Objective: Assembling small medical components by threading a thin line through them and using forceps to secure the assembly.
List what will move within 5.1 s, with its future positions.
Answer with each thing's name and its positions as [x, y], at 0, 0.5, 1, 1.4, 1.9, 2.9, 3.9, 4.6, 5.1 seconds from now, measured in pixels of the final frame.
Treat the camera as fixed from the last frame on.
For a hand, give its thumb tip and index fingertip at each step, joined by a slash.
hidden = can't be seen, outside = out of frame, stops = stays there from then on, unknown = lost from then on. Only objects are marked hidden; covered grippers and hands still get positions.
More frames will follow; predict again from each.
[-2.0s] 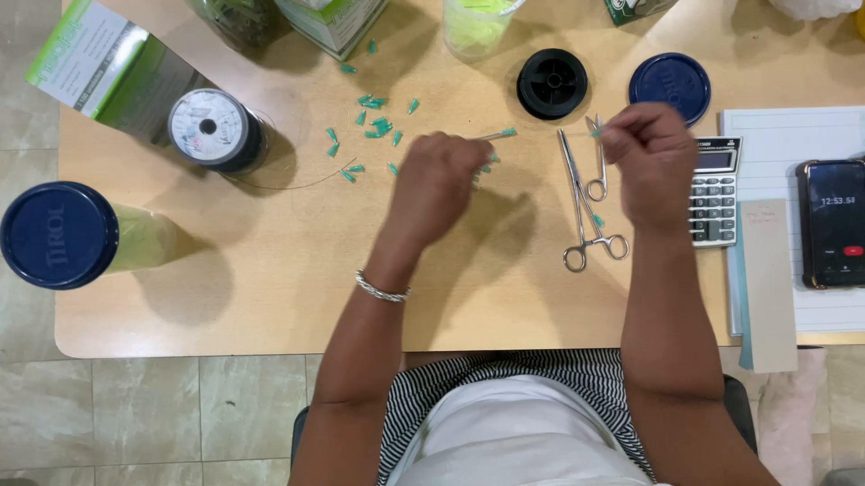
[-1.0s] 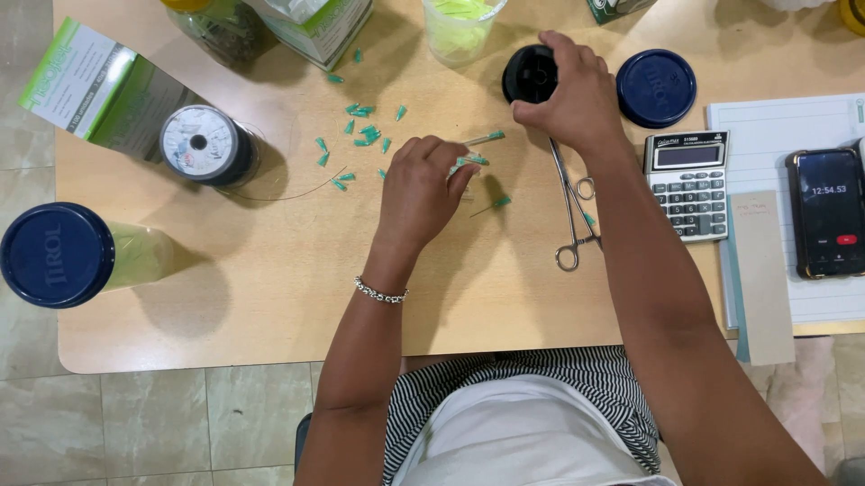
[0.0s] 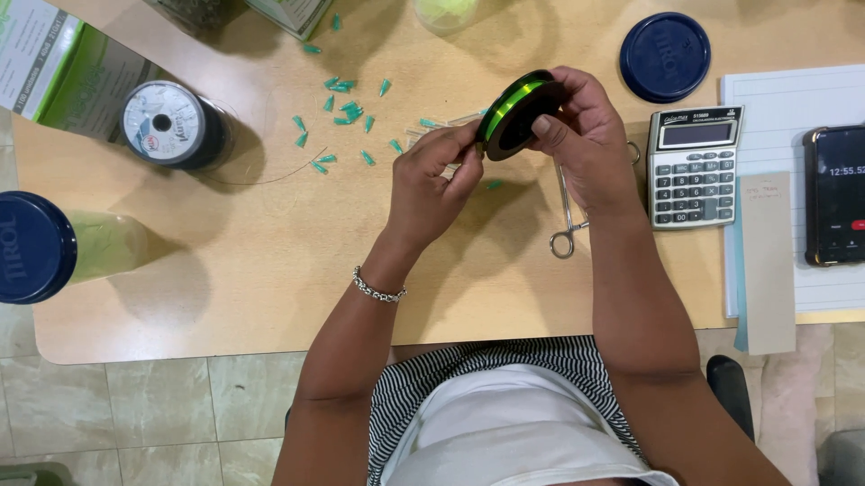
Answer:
black spool of green line: [522, 115] [529, 119] [518, 113] [545, 91] [569, 77] [614, 54] [568, 61] [566, 50] [542, 53]
left hand: [474, 147]/[486, 123] [497, 168]/[501, 136] [463, 147]/[467, 113] [443, 127]/[450, 100] [394, 119]/[403, 83] outside [531, 115]/[535, 119] [517, 114]/[520, 114] [510, 111]/[512, 110]
right hand: [537, 121]/[549, 78] [542, 121]/[545, 97] [532, 127]/[539, 101] [551, 108]/[558, 73] [576, 102]/[581, 65] [597, 87]/[610, 56] [562, 88]/[583, 65] [571, 75]/[617, 35] [637, 120]/[647, 102]

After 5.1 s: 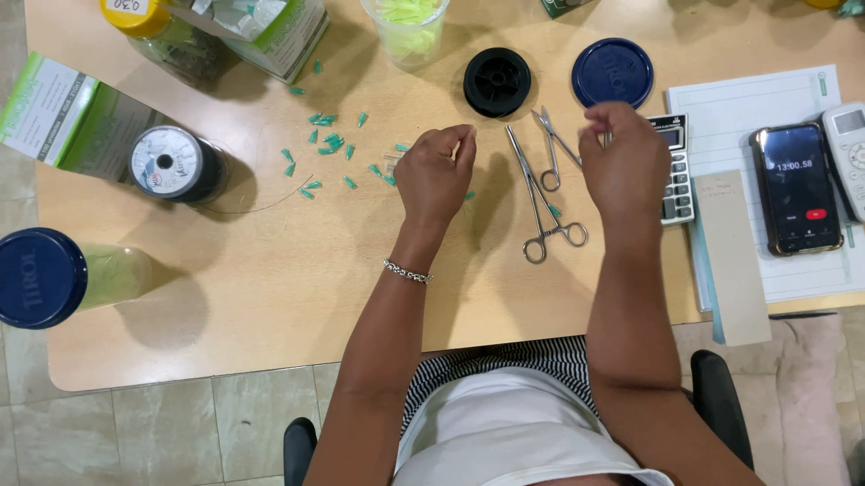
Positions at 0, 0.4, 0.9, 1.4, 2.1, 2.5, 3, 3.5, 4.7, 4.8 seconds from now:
small steel scissors: [557, 144] [554, 144] [565, 125] [507, 145] [546, 113] stops
needle with teal hub: [469, 197] [469, 197] [469, 197] [469, 197] [469, 197] [469, 193] [470, 189] [466, 169] [403, 113] [423, 118]
length of thin green line: [484, 126] [482, 125] [479, 125] [477, 125] [489, 125] [499, 134] [505, 208] hidden [480, 90] [482, 92]
left hand: [468, 134]/[471, 133] [464, 133]/[467, 131] [464, 134]/[467, 132] [462, 132]/[465, 132] [476, 127]/[475, 125] [494, 143]/[499, 147] [473, 202]/[464, 189] [460, 170]/[460, 171] [409, 114]/[399, 100] [424, 118]/[415, 104]
right hand: [584, 134]/[590, 118] [556, 180]/[572, 151] [546, 163]/[553, 157] [505, 146]/[512, 170] [510, 132]/[508, 124] [499, 122]/[499, 120] [590, 101]/[588, 92] [607, 92]/[608, 90] [608, 93]/[606, 98] [516, 137]/[513, 140]

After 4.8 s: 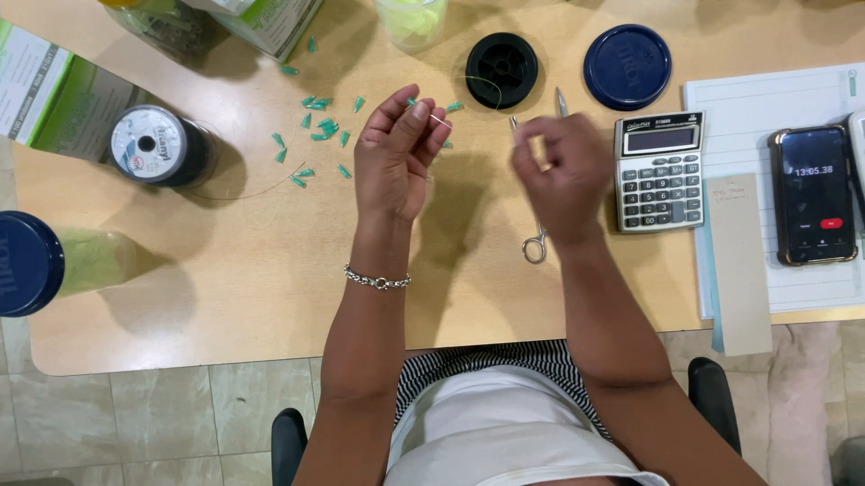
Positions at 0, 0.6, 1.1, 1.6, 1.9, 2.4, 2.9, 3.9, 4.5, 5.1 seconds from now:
needle with teal hub: [422, 109] [437, 116] [436, 116] [436, 116] [436, 116] [418, 110] [410, 108] [433, 115] [499, 150] [484, 141]
length of thin green line: [487, 84] [489, 104] [481, 152] [479, 150] [473, 143] [465, 152] [460, 153] [463, 153] [503, 142] [489, 197]
left hand: [423, 109]/[415, 93] [452, 117]/[441, 111] [452, 114]/[439, 113] [452, 115]/[439, 112] [454, 115]/[441, 114] [433, 107]/[421, 108] [428, 108]/[410, 107] [449, 117]/[418, 96] [503, 166]/[462, 84] [494, 149]/[481, 133]
right hand: [521, 134]/[518, 137] [494, 148]/[491, 151] [493, 150]/[490, 155] [491, 144]/[486, 149] [479, 146]/[476, 141] [483, 148]/[485, 148] [475, 158]/[504, 127] [471, 155]/[503, 138] [505, 136]/[509, 137] [770, 92]/[765, 81]

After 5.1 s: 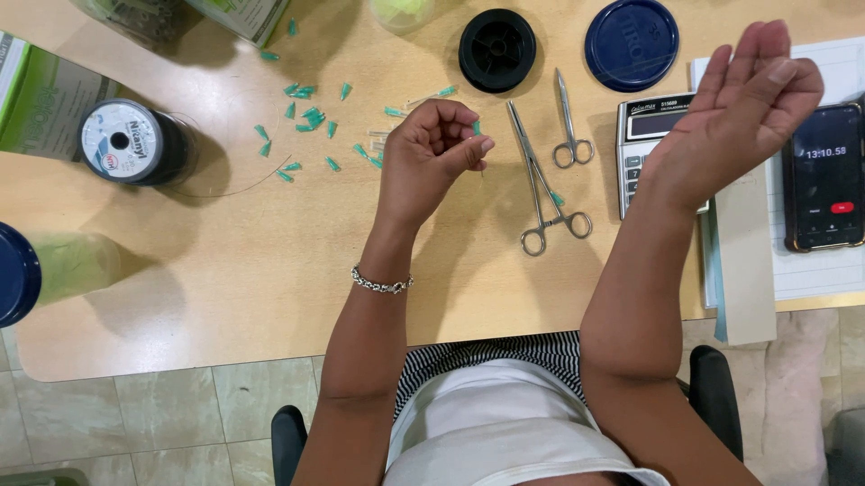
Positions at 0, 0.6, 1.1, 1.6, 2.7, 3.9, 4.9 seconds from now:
needle with teal hub: [477, 134] [473, 131] [489, 147] [490, 147] [491, 147] [494, 150] [496, 154]
length of thin green line: [484, 192] [488, 201] [494, 218] [492, 220] [497, 127] [499, 133] [500, 141]
left hand: [489, 140]/[474, 124] [484, 142]/[471, 123] [498, 155]/[488, 138] [496, 155]/[488, 138] [498, 157]/[486, 139] [501, 160]/[489, 142] [503, 166]/[491, 148]
right hand: [788, 73]/[783, 61] [500, 126]/[497, 115] [584, 71]/[587, 75] [509, 113]/[509, 106] [505, 119]/[504, 115] [512, 113]/[510, 117] [510, 115]/[509, 121]

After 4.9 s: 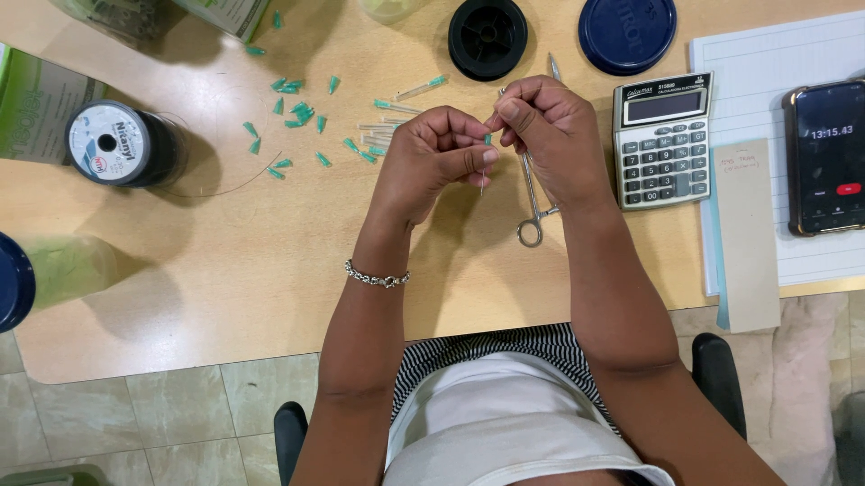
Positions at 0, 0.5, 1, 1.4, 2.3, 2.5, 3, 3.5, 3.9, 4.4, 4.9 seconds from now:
long steel forceps: [530, 175] [530, 175] [520, 197] [525, 205] [365, 174] [368, 163] [371, 151] [370, 148] [371, 152] [384, 155] [387, 160]
needle with teal hub: [488, 143] [411, 93] [367, 97] [365, 96] [316, 75] [336, 81] [335, 79] [339, 81] [339, 85] [357, 92] [362, 93]
length of thin green line: [492, 130] [487, 25] hidden hidden [353, 74] [363, 72] [360, 79] [354, 55] [357, 64] [360, 62] [358, 57]
left hand: [496, 155]/[483, 137] [416, 93]/[407, 83] [342, 103]/[336, 97] [347, 104]/[340, 98] [296, 89]/[294, 91] [319, 93]/[318, 95] [316, 93]/[321, 89] [324, 96]/[328, 89] [325, 97]/[333, 94] [341, 101]/[347, 99] [350, 105]/[355, 100]
right hand: [502, 103]/[501, 109] [540, 188]/[555, 161] [539, 255]/[575, 209] [545, 263]/[573, 244] [394, 259]/[412, 225] [400, 252]/[418, 220] [405, 233]/[424, 213] [404, 231]/[426, 211] [403, 234]/[428, 212] [405, 249]/[433, 224] [410, 248]/[442, 227]

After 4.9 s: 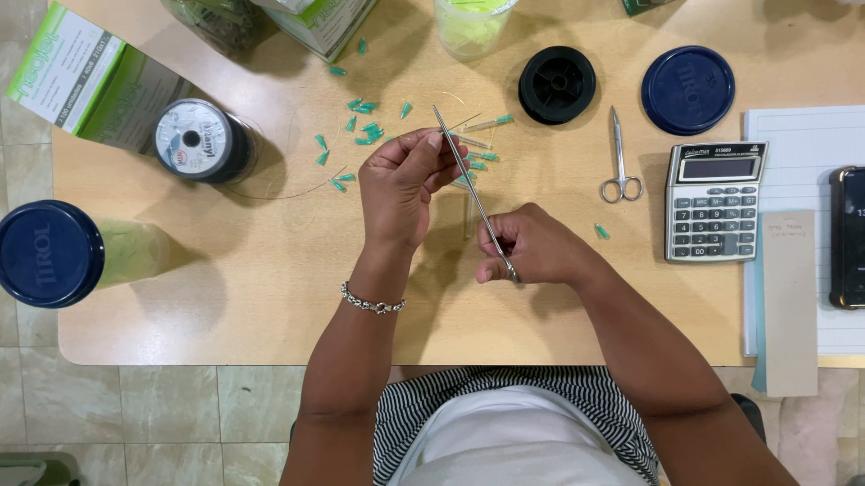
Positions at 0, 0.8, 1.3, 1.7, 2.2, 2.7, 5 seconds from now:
long steel forceps: [476, 194] [470, 191] [472, 193] [472, 191] [465, 192] [478, 201] [515, 265]
left hand: [438, 138]/[441, 134] [432, 135]/[435, 133] [432, 137]/[435, 135] [428, 135]/[436, 131] [427, 137]/[432, 135] [431, 143]/[443, 141] [289, 166]/[283, 150]
right hand: [471, 278]/[500, 261] [466, 269]/[495, 256] [469, 274]/[496, 257] [469, 270]/[495, 259] [459, 265]/[488, 258] [475, 288]/[498, 278] [838, 110]/[839, 108]

